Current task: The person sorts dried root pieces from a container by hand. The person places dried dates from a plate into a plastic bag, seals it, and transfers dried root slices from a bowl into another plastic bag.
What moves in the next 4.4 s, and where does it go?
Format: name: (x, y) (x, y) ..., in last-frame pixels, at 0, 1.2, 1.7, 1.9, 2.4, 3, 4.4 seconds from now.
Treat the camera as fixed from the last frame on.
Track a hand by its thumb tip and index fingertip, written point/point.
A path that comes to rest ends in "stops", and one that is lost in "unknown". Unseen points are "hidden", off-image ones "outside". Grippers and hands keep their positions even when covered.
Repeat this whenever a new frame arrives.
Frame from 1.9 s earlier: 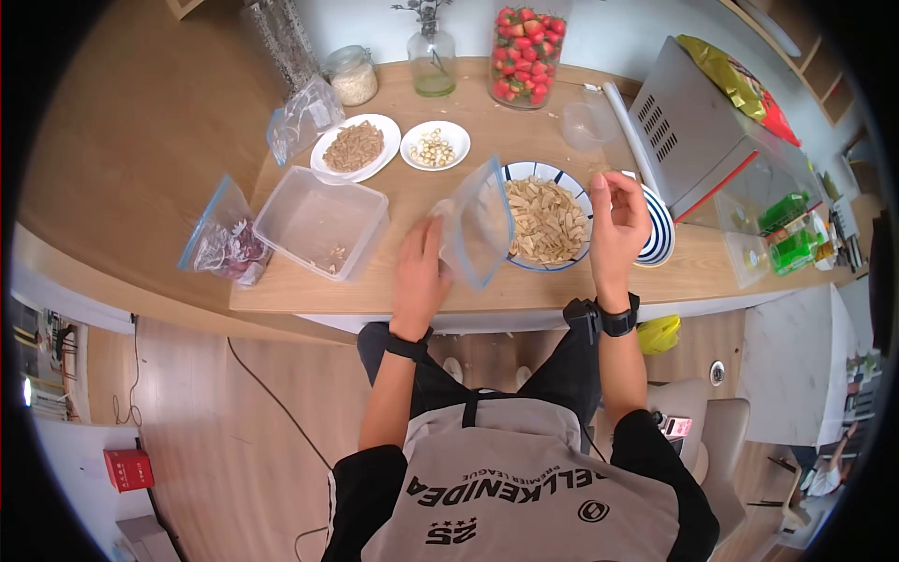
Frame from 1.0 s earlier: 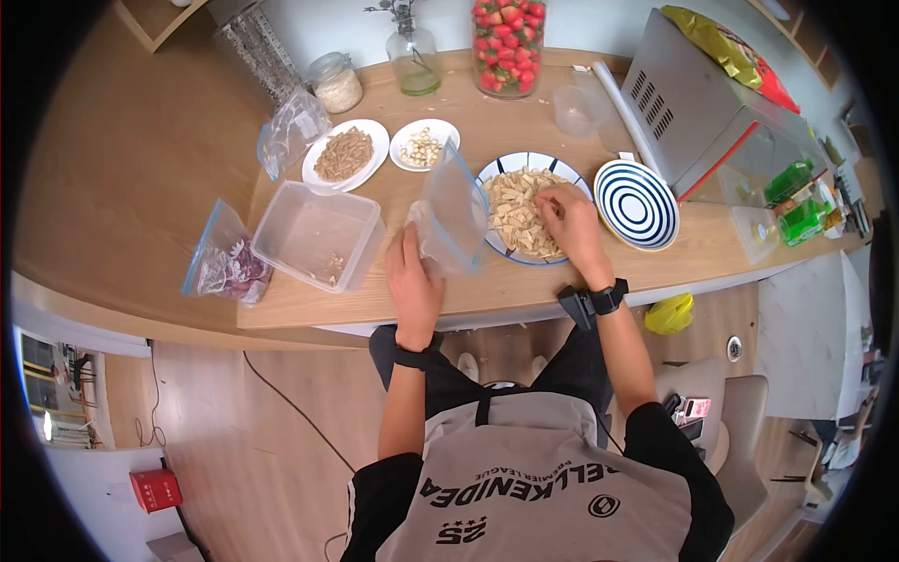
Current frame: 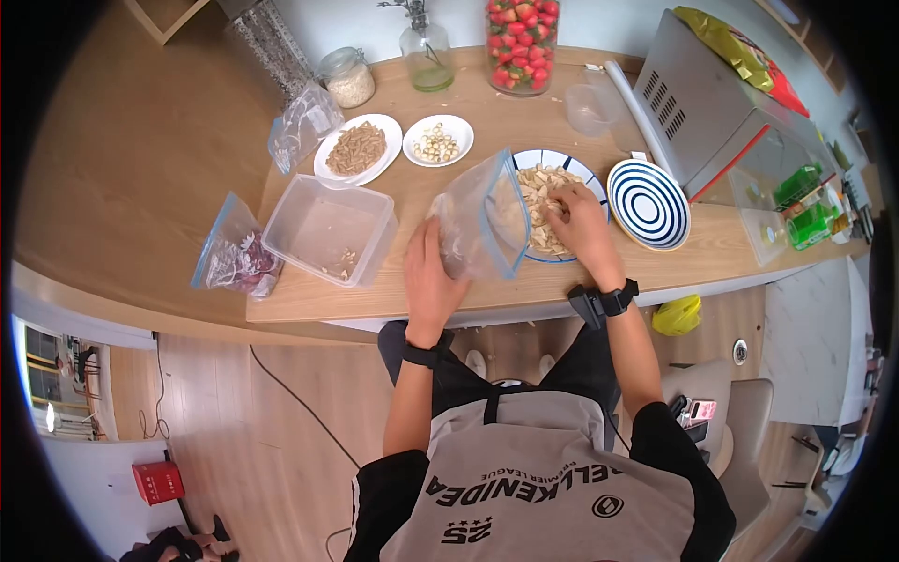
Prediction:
right hand: (551, 205)/(554, 194) (556, 195)/(558, 192) (549, 209)/(552, 204) (552, 206)/(555, 200) (580, 200)/(579, 187) (549, 212)/(551, 208) (630, 205)/(642, 191)

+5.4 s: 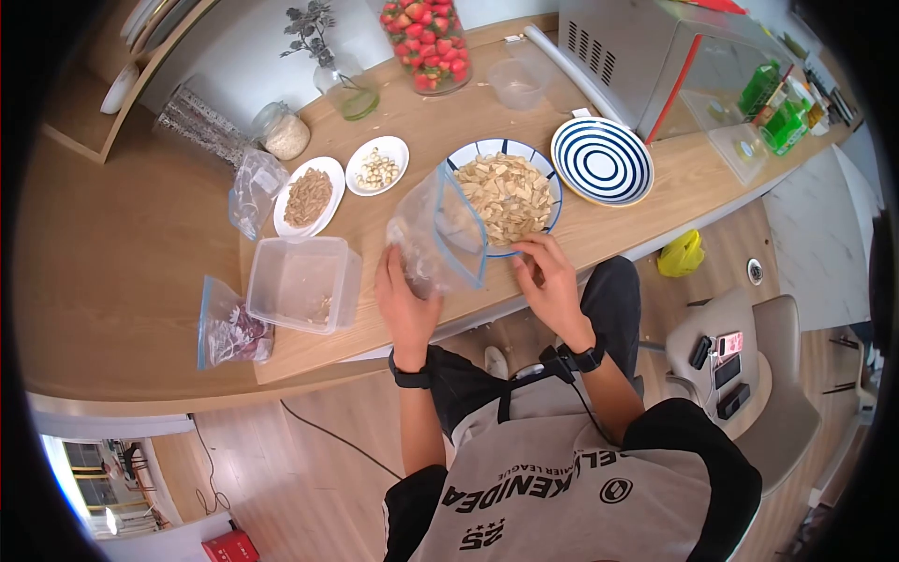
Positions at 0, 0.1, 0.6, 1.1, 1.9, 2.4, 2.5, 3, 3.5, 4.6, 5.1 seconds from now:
right hand: (518, 261)/(515, 248) (517, 262)/(515, 248) (532, 242)/(534, 227) (527, 233)/(532, 218) (523, 244)/(515, 232) (518, 239)/(520, 228) (519, 239)/(521, 226) (527, 237)/(526, 217) (524, 237)/(522, 226) (520, 241)/(513, 234) (521, 243)/(513, 236)

